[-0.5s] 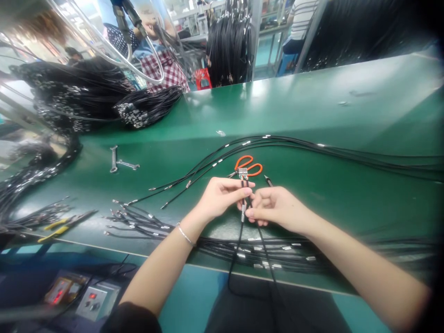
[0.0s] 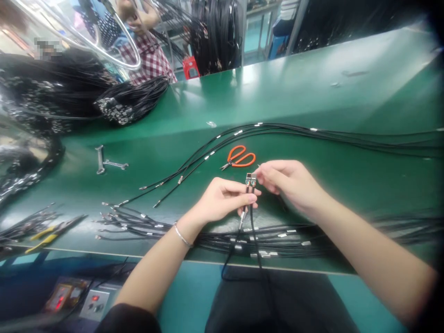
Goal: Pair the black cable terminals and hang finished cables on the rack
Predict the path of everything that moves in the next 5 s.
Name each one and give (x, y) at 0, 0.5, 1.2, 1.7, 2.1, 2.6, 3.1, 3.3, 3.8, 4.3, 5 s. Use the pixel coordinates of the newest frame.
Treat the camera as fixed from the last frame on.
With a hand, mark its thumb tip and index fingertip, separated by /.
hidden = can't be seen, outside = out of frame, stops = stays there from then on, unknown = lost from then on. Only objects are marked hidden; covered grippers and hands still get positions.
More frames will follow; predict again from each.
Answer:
orange-handled scissors: (239, 158) (239, 158) (239, 158) (239, 158) (239, 158) (239, 158) (239, 158) (239, 158) (239, 158) (231, 158) (270, 180)
black cable with metal terminals: (250, 284) (243, 265) (232, 259) (232, 258) (232, 257) (233, 291) (271, 296) (274, 297) (274, 301) (252, 296) (261, 300)
left hand: (260, 199)/(262, 195) (266, 206)/(269, 205) (268, 209)/(270, 208) (269, 210)/(271, 208) (268, 209)/(270, 208) (258, 195)/(253, 197) (258, 195)/(246, 197) (258, 197)/(245, 195) (255, 188)/(239, 192) (247, 177)/(240, 186) (247, 183)/(242, 184)
right hand: (259, 166)/(256, 180) (250, 174)/(266, 191) (246, 183)/(270, 194) (246, 183)/(270, 195) (245, 181)/(270, 194) (271, 148)/(260, 171) (247, 179)/(251, 185) (245, 184)/(252, 189) (275, 159)/(281, 149) (237, 159)/(238, 158) (268, 187)/(270, 175)

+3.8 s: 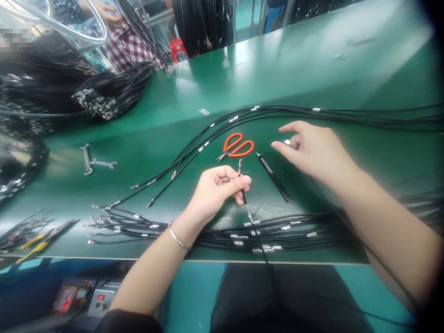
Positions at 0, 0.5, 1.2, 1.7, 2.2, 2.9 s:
orange-handled scissors: (236, 147) (225, 147) (267, 170) (264, 175) (262, 176) (265, 180)
black cable with metal terminals: (280, 301) (256, 304) (267, 307) (267, 310) (263, 313) (267, 314)
left hand: (254, 179)/(237, 185) (245, 168)/(237, 178) (245, 174)/(239, 176) stops
right hand: (275, 145)/(281, 133) (233, 148)/(235, 147) (269, 177)/(270, 164) (262, 180)/(267, 171) (261, 180)/(268, 172) (260, 186)/(271, 184)

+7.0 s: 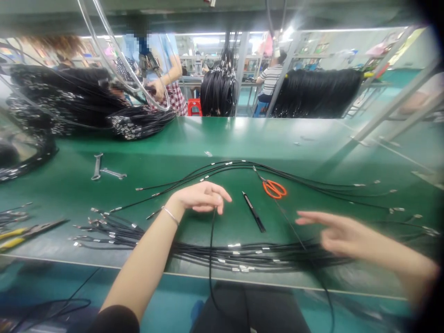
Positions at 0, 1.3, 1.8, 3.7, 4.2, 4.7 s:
black cable with metal terminals: (250, 329) (243, 299) (246, 305) outside hidden hidden
left hand: (224, 202)/(229, 202) (245, 199)/(241, 198) (243, 201)/(238, 202) (242, 202)/(232, 204) unknown

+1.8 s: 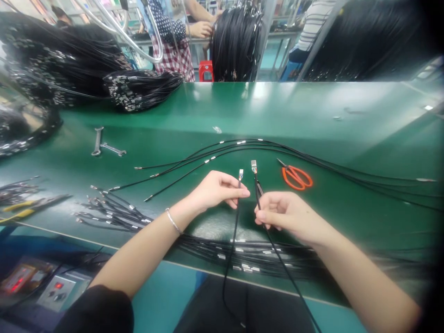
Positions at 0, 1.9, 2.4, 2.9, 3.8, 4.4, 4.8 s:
black cable with metal terminals: (244, 327) outside hidden hidden hidden hidden hidden
black cable with metal terminals: hidden hidden hidden hidden (309, 149) (341, 241) outside

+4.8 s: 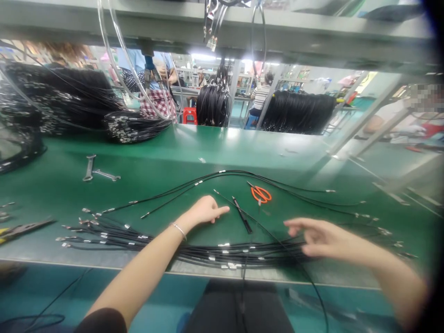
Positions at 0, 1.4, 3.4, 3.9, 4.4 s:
black cable with metal terminals: (323, 314) (226, 297) hidden outside hidden
left hand: (231, 208)/(218, 221) (229, 195)/(226, 200) unknown
right hand: (306, 251)/(290, 230) (229, 207)/(234, 210) unknown

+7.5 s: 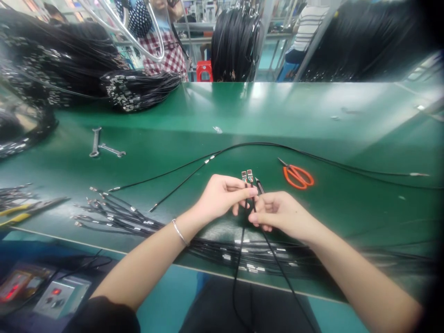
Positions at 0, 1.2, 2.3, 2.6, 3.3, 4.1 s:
black cable with metal terminals: (250, 328) (269, 326) (271, 318) (271, 312) (271, 308) (271, 308)
left hand: (259, 192)/(255, 197) (271, 212)/(263, 217) (280, 226)/(279, 217) (284, 224)/(281, 216) (282, 221)/(276, 223) (282, 224)/(281, 218)
right hand: (247, 224)/(260, 219) (264, 197)/(263, 201) (260, 194)/(277, 209) (259, 194)/(275, 211) (256, 198)/(272, 211) (258, 195)/(273, 210)

